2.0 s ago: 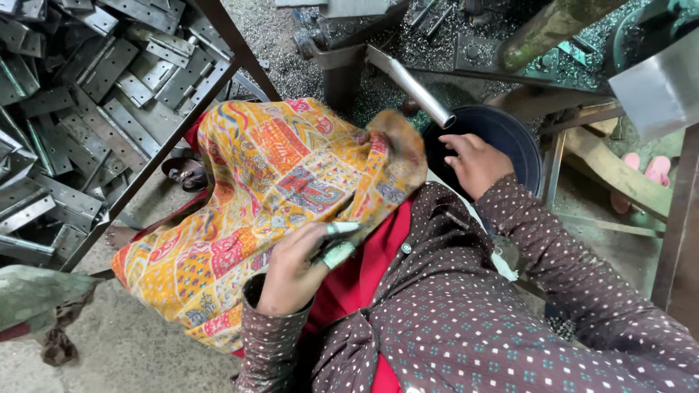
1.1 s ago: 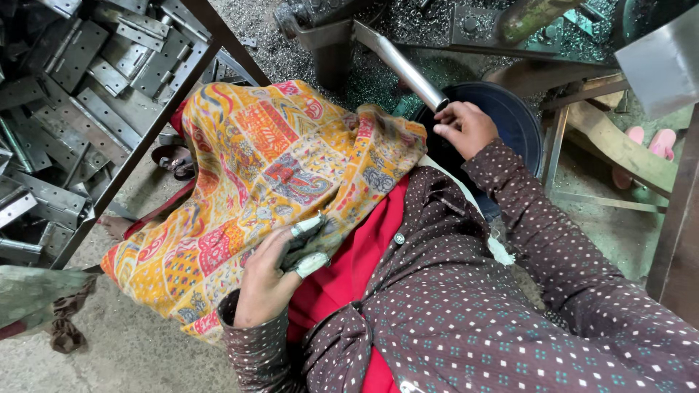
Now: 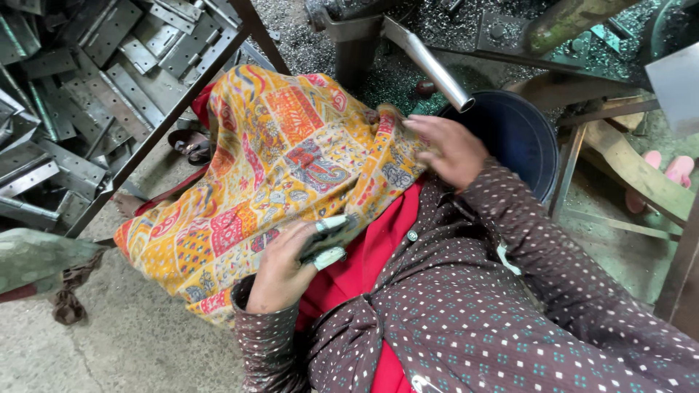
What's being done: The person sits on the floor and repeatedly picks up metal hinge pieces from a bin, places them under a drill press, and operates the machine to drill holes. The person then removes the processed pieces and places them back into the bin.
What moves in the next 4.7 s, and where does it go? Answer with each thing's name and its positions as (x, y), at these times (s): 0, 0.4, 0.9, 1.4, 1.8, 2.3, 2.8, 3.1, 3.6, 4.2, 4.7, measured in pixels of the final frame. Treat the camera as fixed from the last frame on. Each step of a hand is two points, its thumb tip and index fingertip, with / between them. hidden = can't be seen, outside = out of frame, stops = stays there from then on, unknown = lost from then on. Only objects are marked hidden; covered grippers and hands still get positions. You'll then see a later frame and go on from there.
yellow patterned cloth: (273, 186) (291, 183) (332, 212) (294, 190) stops
steel drill press lever: (441, 79) (441, 79) (441, 79) (441, 79) (441, 79) (431, 57) (432, 71) (431, 69) (430, 70) (429, 91) (428, 98)
steel hinge: hidden hidden hidden hidden (145, 95) (154, 93) outside outside outside outside outside
left hand: (332, 256)/(326, 223) (310, 276)/(302, 236) (298, 365)/(302, 351) (196, 276)/(178, 251) (157, 121)/(125, 117) (153, 124)/(137, 113) (245, 16)/outside outside (402, 19)/outside outside outside
right hand: (420, 157)/(410, 123) (495, 171)/(472, 159) (575, 168)/(548, 156) (486, 171)/(473, 149) (402, 96)/(414, 36) (428, 97)/(442, 39) (429, 104)/(445, 61) (424, 103)/(444, 58) (422, 102)/(445, 59) (423, 114)/(441, 96) (422, 118)/(441, 96)

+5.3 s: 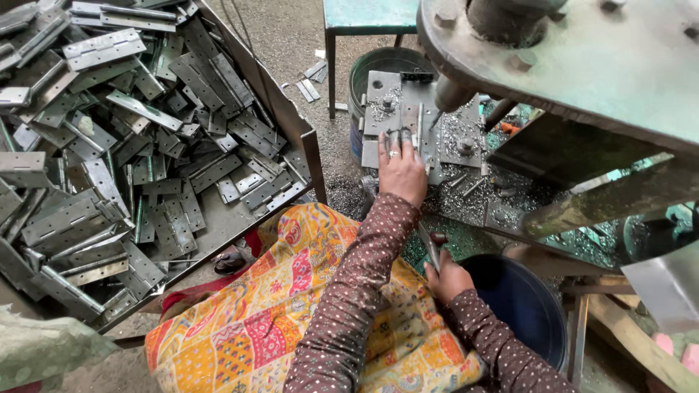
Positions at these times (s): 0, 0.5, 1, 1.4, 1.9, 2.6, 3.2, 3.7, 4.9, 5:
steel drill press lever: (431, 251) (431, 246) (434, 245) (439, 236) (440, 240) (447, 242) (445, 239) (431, 249) (426, 240) (432, 235)
steel hinge: (419, 133) (422, 115) (423, 104) (423, 102) (421, 100) (431, 143) (410, 149) (423, 145) (422, 108) (422, 110)
left hand: (415, 157)/(412, 154) (420, 146)/(418, 143) (416, 136)/(413, 138) (416, 137)/(413, 141) (415, 143)/(412, 145) (443, 159)/(439, 158) (426, 173)/(406, 165) (416, 175)/(410, 163) (419, 151)/(412, 151) (417, 148)/(415, 145)
right hand: (426, 264)/(443, 252) (425, 263)/(444, 252) (426, 261)/(446, 252) (428, 257)/(451, 248) (435, 249)/(449, 235) (454, 233)/(467, 215) (452, 232)/(461, 216) (424, 264)/(438, 254) (422, 263)/(440, 252) (426, 258)/(447, 245)

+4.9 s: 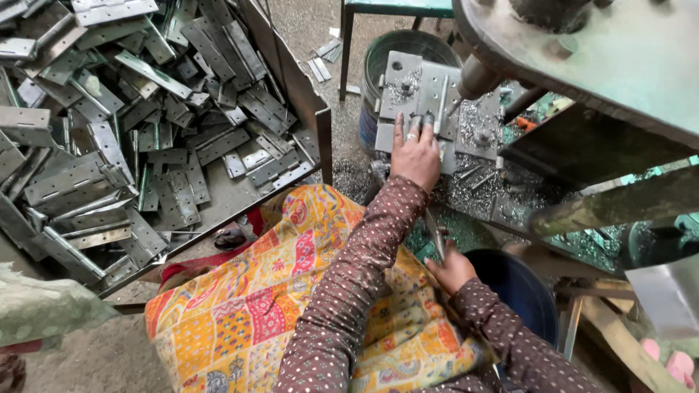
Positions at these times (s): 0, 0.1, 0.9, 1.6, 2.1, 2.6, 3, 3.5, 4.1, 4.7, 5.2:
steel drill press lever: (436, 237) (442, 232) (448, 227) (449, 224) (454, 224) (452, 225) (449, 230) (454, 224) (445, 237) (444, 241) (451, 236)
steel hinge: (440, 106) (440, 108) (445, 90) (445, 90) (445, 90) (445, 90) (447, 78) (446, 78) (443, 69) hidden hidden
steel hinge: hidden hidden (154, 215) (168, 200) (232, 180) (447, 143) (449, 134) (449, 134) (447, 119) (449, 106) (451, 92)
left hand: (436, 148)/(428, 147) (434, 144)/(432, 142) (295, 182)/(282, 162) (179, 219)/(165, 212) (219, 192)/(201, 184) (433, 171)/(426, 151) (438, 155)/(434, 146) (437, 161)/(430, 150) (439, 142)/(434, 140) (439, 138)/(437, 134) (441, 127)/(436, 129)
right hand: (428, 260)/(446, 250) (433, 255)/(454, 244) (437, 247)/(463, 242) (439, 242)/(462, 235) (443, 242)/(467, 233) (440, 243)/(465, 234) (441, 246)/(462, 238) (441, 242)/(463, 235) (438, 248)/(458, 241) (434, 255)/(453, 250) (440, 252)/(462, 245)

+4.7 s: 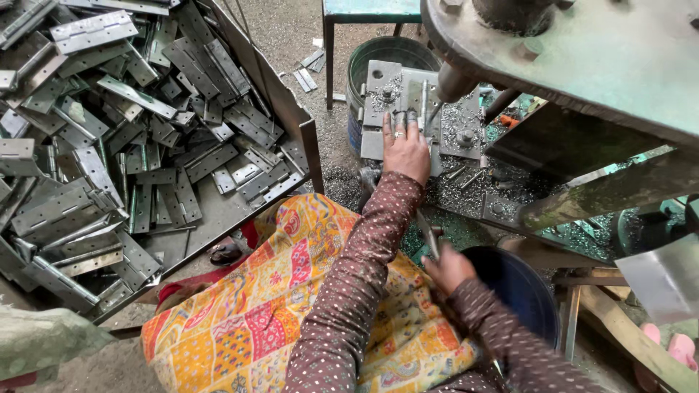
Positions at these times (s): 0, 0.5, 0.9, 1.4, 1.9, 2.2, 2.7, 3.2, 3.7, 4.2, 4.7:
steel drill press lever: (430, 240) (437, 236) (437, 232) (439, 225) (438, 223) (440, 226) (440, 228) (429, 241) (437, 239) (430, 239) (431, 235)
steel hinge: (423, 108) (424, 94) (419, 100) (421, 142) (427, 164) (388, 135) (406, 149) (424, 137) (423, 125) (423, 120) (424, 105)
left hand: (418, 139)/(416, 134) (419, 128)/(415, 130) (416, 142)/(411, 144) (429, 187)/(407, 153) (423, 175)/(418, 168) (430, 146)/(429, 137) (412, 174)/(395, 151) (419, 166)/(412, 151) (417, 149)/(414, 145) (415, 160)/(412, 150) (417, 146)/(417, 141)
right hand: (422, 255)/(441, 249) (428, 252)/(449, 243) (432, 247)/(446, 241) (434, 230)/(444, 215) (436, 232)/(443, 220) (437, 232)/(446, 219) (436, 235)/(443, 220) (424, 256)/(440, 246) (428, 248)/(444, 232) (425, 256)/(441, 243) (423, 254)/(444, 247)

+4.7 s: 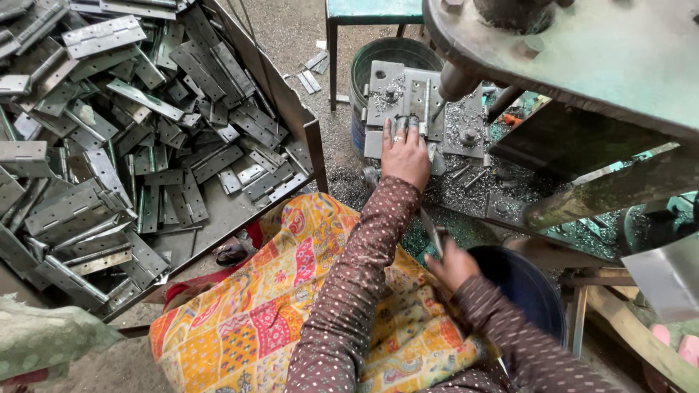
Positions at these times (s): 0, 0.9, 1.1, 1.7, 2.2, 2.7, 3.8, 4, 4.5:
steel drill press lever: (434, 237) (430, 235) (437, 226) (449, 228) (442, 222) (438, 228) (434, 230) (432, 232) (437, 226)
steel hinge: (425, 108) (418, 95) (418, 95) (418, 95) (418, 95) (418, 95) hidden hidden hidden
steel hinge: hidden hidden (146, 226) (155, 213) (280, 166) (418, 152) (415, 123) (416, 107) (417, 93)
left hand: (419, 148)/(418, 143) (395, 180)/(395, 156) (301, 206)/(297, 192) (187, 217)/(180, 214) (269, 181)/(257, 166) (417, 183)/(412, 163) (416, 156)/(412, 153) (417, 142)/(414, 140) (414, 129)/(412, 131)
right hand: (426, 255)/(447, 248) (423, 256)/(444, 236) (428, 246)/(454, 238) (441, 250)/(465, 235) (432, 244)/(456, 231) (427, 247)/(450, 234) (428, 251)/(450, 241) (422, 251)/(445, 245) (428, 246)/(449, 234)

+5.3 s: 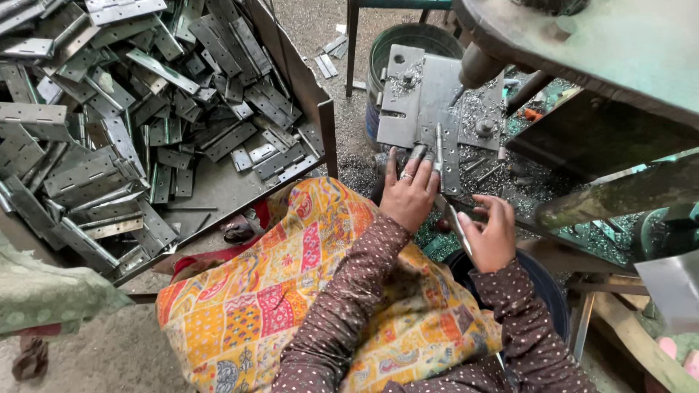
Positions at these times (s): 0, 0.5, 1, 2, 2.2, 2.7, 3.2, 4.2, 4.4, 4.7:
steel drill press lever: (458, 227) (455, 230) (454, 222) (438, 232) (449, 213) (447, 215) (441, 227) (467, 205) stops
steel hinge: (439, 155) (413, 124) (438, 129) (435, 106) (440, 98) (439, 86) (421, 92) stops
steel hinge: hidden hidden hidden hidden hidden hidden hidden (117, 168) (117, 168) (132, 168)
left hand: (434, 186)/(435, 171) (439, 141)/(441, 132) (433, 161)/(429, 150) (429, 147)/(425, 147) (434, 135)/(431, 134) (436, 127)/(429, 130) (414, 155)/(417, 138) (158, 240)/(141, 240) (164, 240)/(146, 237) (178, 219)/(167, 216)
right hand: (461, 220)/(475, 202) (463, 220)/(475, 204) (461, 222)/(470, 208) (430, 251)/(450, 243) (437, 236)/(461, 226) (436, 239)/(459, 229) (430, 245)/(455, 243) (458, 230)/(480, 223) stops

